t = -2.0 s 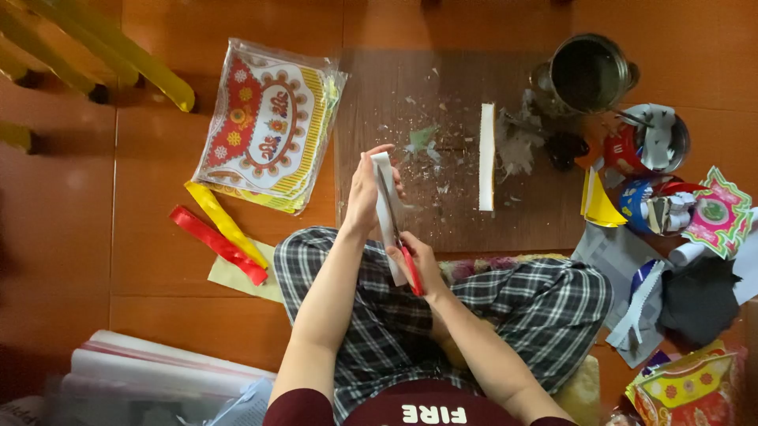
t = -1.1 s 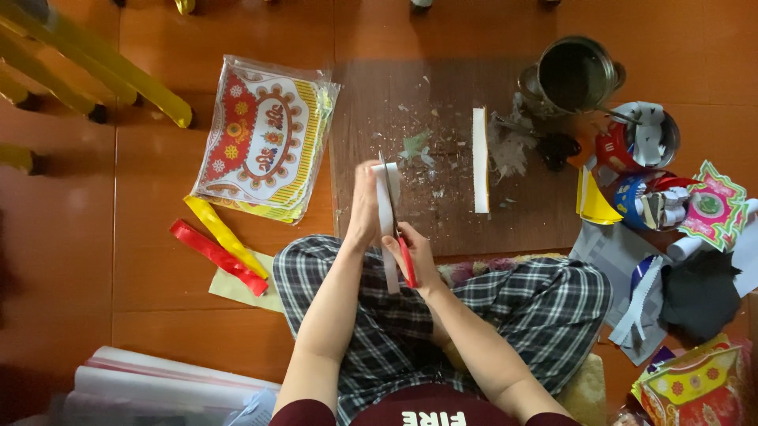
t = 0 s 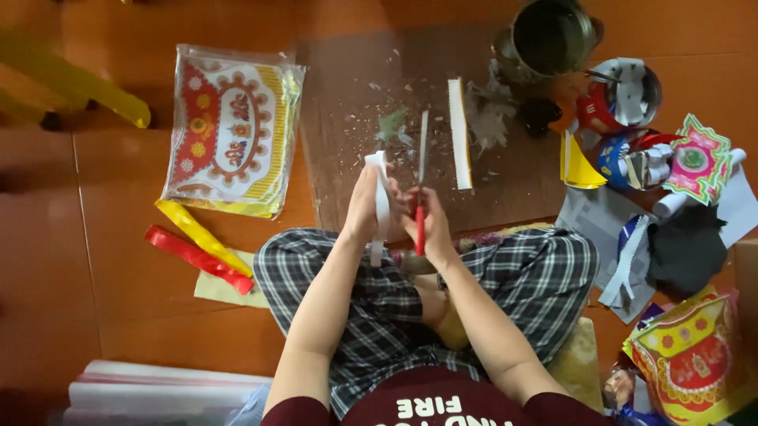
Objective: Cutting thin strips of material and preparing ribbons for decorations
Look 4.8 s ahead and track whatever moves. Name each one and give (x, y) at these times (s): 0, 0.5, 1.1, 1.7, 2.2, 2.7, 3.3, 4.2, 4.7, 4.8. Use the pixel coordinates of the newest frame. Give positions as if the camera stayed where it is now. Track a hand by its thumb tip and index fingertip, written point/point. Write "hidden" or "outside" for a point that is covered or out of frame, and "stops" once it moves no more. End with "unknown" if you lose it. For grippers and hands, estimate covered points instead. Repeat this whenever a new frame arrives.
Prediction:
red-handled scissors: (420, 195) (425, 188) (425, 245) (433, 246) (429, 251) (429, 251) (429, 250) (443, 184) (433, 214) (422, 233)
white paper strip: (380, 204) (359, 173) (370, 195) (376, 203) (375, 205) (376, 205) (377, 203) (420, 223) (345, 138) (336, 161)
left hand: (369, 165)/(388, 167) (355, 156)/(373, 158) (357, 164)/(376, 182) (373, 171)/(371, 200) (355, 165)/(372, 196) (357, 166)/(374, 195) (363, 165)/(379, 195) (424, 214)/(421, 234) (352, 151)/(365, 158) (332, 150)/(345, 148)
right hand: (391, 216)/(405, 192) (414, 201)/(425, 182) (430, 264)/(407, 256) (451, 258)/(415, 263) (437, 270)/(414, 267) (439, 271)/(416, 269) (438, 267)/(419, 267) (422, 215)/(432, 186) (424, 229)/(422, 223) (408, 255)/(417, 225)

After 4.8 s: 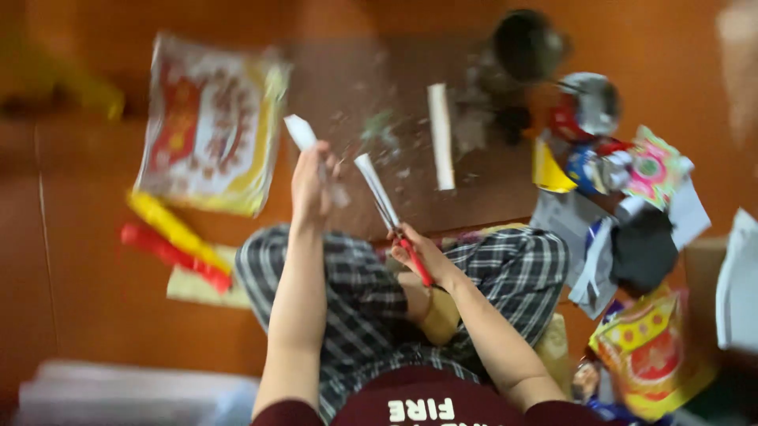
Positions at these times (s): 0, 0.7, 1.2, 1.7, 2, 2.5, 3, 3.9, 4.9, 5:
red-handled scissors: (399, 232) (372, 238) (370, 241) (373, 237) (377, 252) (376, 242) (377, 237) (364, 226) (382, 222) (377, 227)
white paper strip: (316, 159) (326, 170) (319, 161) (341, 186) (340, 201) (348, 199) (354, 203) (344, 183) (338, 138) (333, 136)
left hand: (313, 148)/(326, 146) (313, 156)/(333, 156) (311, 155)/(336, 160) (318, 155)/(342, 163) (301, 151)/(325, 157) (319, 147)/(340, 152) (343, 156)/(339, 160) (334, 160)/(331, 165) (330, 149)/(341, 157) (316, 143)/(328, 149)
right hand: (386, 253)/(394, 225) (359, 250)/(362, 241) (357, 254)/(363, 249) (361, 249)/(365, 245) (369, 268)/(371, 261) (362, 250)/(365, 247) (367, 248)/(360, 239) (356, 236)/(361, 225) (368, 227)/(368, 212) (367, 246)/(370, 226)

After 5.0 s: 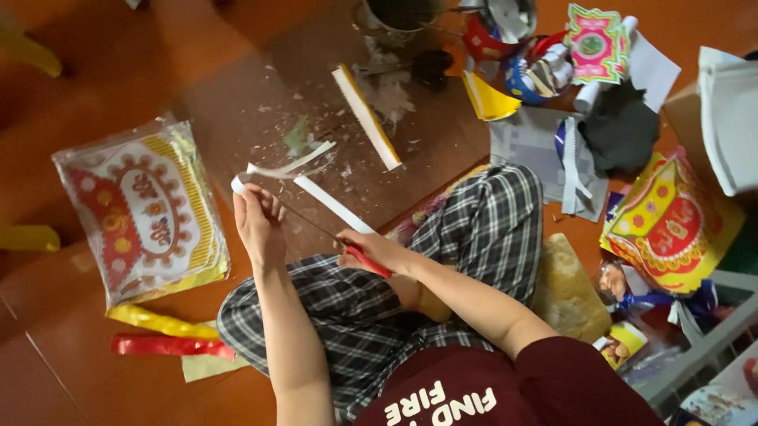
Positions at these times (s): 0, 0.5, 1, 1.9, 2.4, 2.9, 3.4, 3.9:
red-handled scissors: (339, 240) (343, 252) (341, 251) (342, 256) (345, 260) (343, 250) (348, 239) (346, 245)
white paper strip: (255, 175) (238, 181) (235, 188) (243, 192) (257, 214) (270, 213) (292, 208) (296, 213)
left hand: (241, 190)/(255, 190) (249, 196)/(256, 192) (244, 196)/(263, 193) (234, 196)/(255, 196) (235, 195)/(256, 196) (238, 193)/(276, 187) (286, 190)/(286, 193) (287, 193)/(289, 196)
right hand: (336, 264)/(333, 242) (336, 271)/(335, 248) (333, 273)/(333, 254) (337, 275)/(340, 259) (336, 276)/(342, 262) (333, 262)/(336, 254) (337, 255)/(341, 244) (330, 256)/(342, 251)

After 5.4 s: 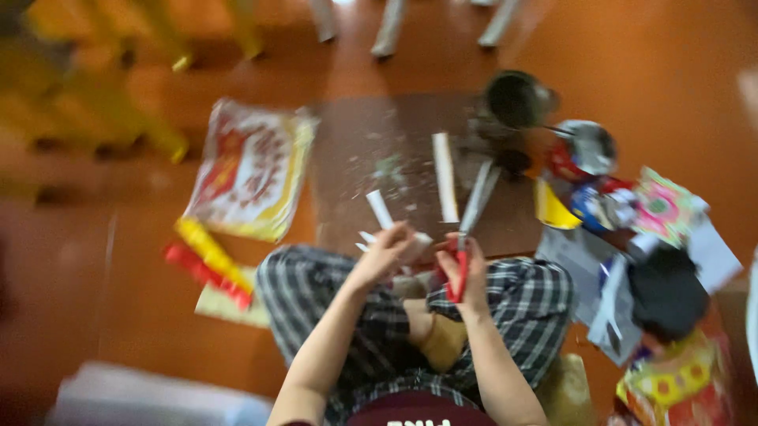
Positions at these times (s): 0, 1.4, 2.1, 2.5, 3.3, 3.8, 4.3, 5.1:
red-handled scissors: (464, 237) (431, 248) (413, 257) (407, 262) (425, 251) (425, 277) (425, 272) (427, 261)
white paper strip: (391, 241) (192, 347) (199, 328) stops
white paper strip: (392, 241) (392, 241) (392, 241) (383, 241) (393, 200) (390, 220) (388, 234) (372, 261)
left hand: (413, 246)/(416, 237) (202, 354)/(203, 350) (367, 214)/(363, 212) (364, 214)/(362, 215) (384, 198)/(384, 191) (391, 211)/(395, 199) (390, 245)/(399, 197) (416, 243)/(408, 262)
right hand: (431, 252)/(444, 236) (422, 267)/(425, 255) (406, 271)/(410, 262) (402, 267)/(405, 264) (418, 260)/(417, 255) (428, 290)/(409, 281) (429, 286)/(413, 284) (450, 272)/(407, 271)

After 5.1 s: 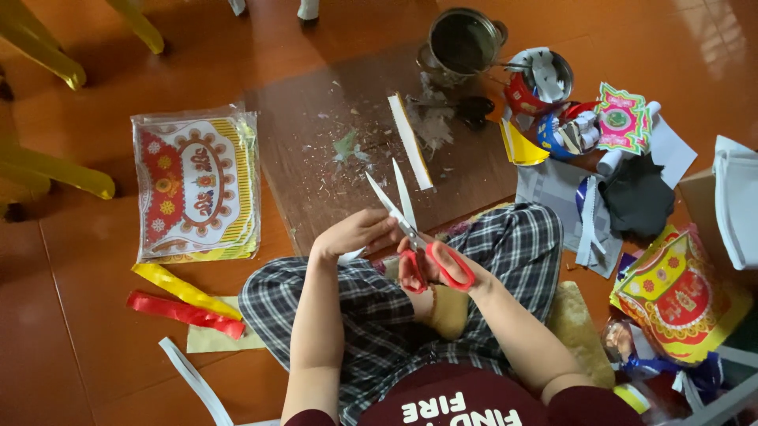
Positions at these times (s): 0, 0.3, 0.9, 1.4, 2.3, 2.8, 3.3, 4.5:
red-handled scissors: (413, 235) (421, 233) (483, 167) (392, 261) (379, 265) (377, 260) (382, 261) (382, 241)
white paper strip: (356, 251) (377, 228) (399, 182) (315, 190) (316, 200) (329, 207) (345, 221) (367, 221)
left hand: (397, 219)/(394, 241) (394, 218)/(385, 233) (378, 213)/(380, 222) (307, 177)/(317, 179) (305, 188)/(322, 190) (313, 181)/(324, 184) (321, 185)/(324, 184) (359, 193)/(358, 195)
right hand: (439, 242)/(395, 250) (436, 232)/(409, 243) (455, 184)/(467, 166) (381, 279)/(381, 258) (371, 282)/(369, 269) (374, 255)/(384, 252) (369, 276)/(371, 266) (369, 251)/(372, 243)

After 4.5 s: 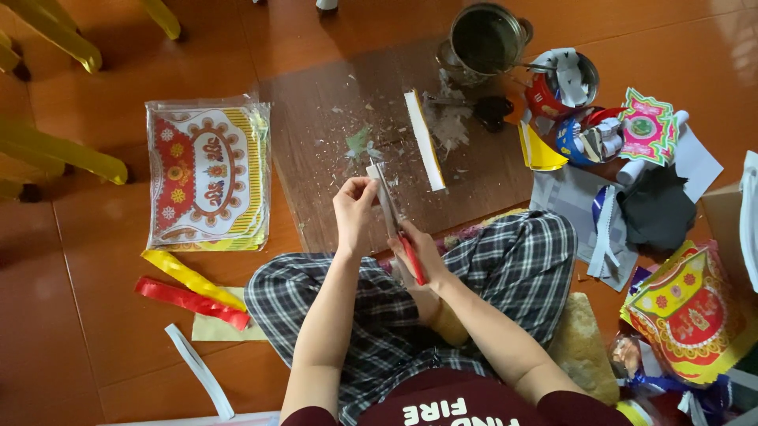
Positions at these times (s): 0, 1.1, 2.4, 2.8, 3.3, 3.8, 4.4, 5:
red-handled scissors: (399, 233) (431, 201) (386, 243) (389, 253) (387, 253) (394, 258) (396, 247) (397, 234)
white paper strip: (386, 213) (408, 151) (339, 167) (335, 154) (345, 167) (344, 185) (363, 191) (376, 193)
left hand: (379, 183)/(377, 185) (393, 188)/(396, 206) (324, 170)/(347, 173) (318, 169)/(339, 175) (318, 171)/(341, 178) (324, 170)/(339, 175) (350, 173)/(352, 173) (366, 176)/(365, 177)
right hand: (385, 243)/(389, 235) (411, 190)/(412, 197) (373, 259)/(379, 252) (376, 268)/(382, 259) (374, 267)/(381, 258) (382, 269)/(390, 258) (385, 258)/(389, 252) (385, 243)/(391, 237)

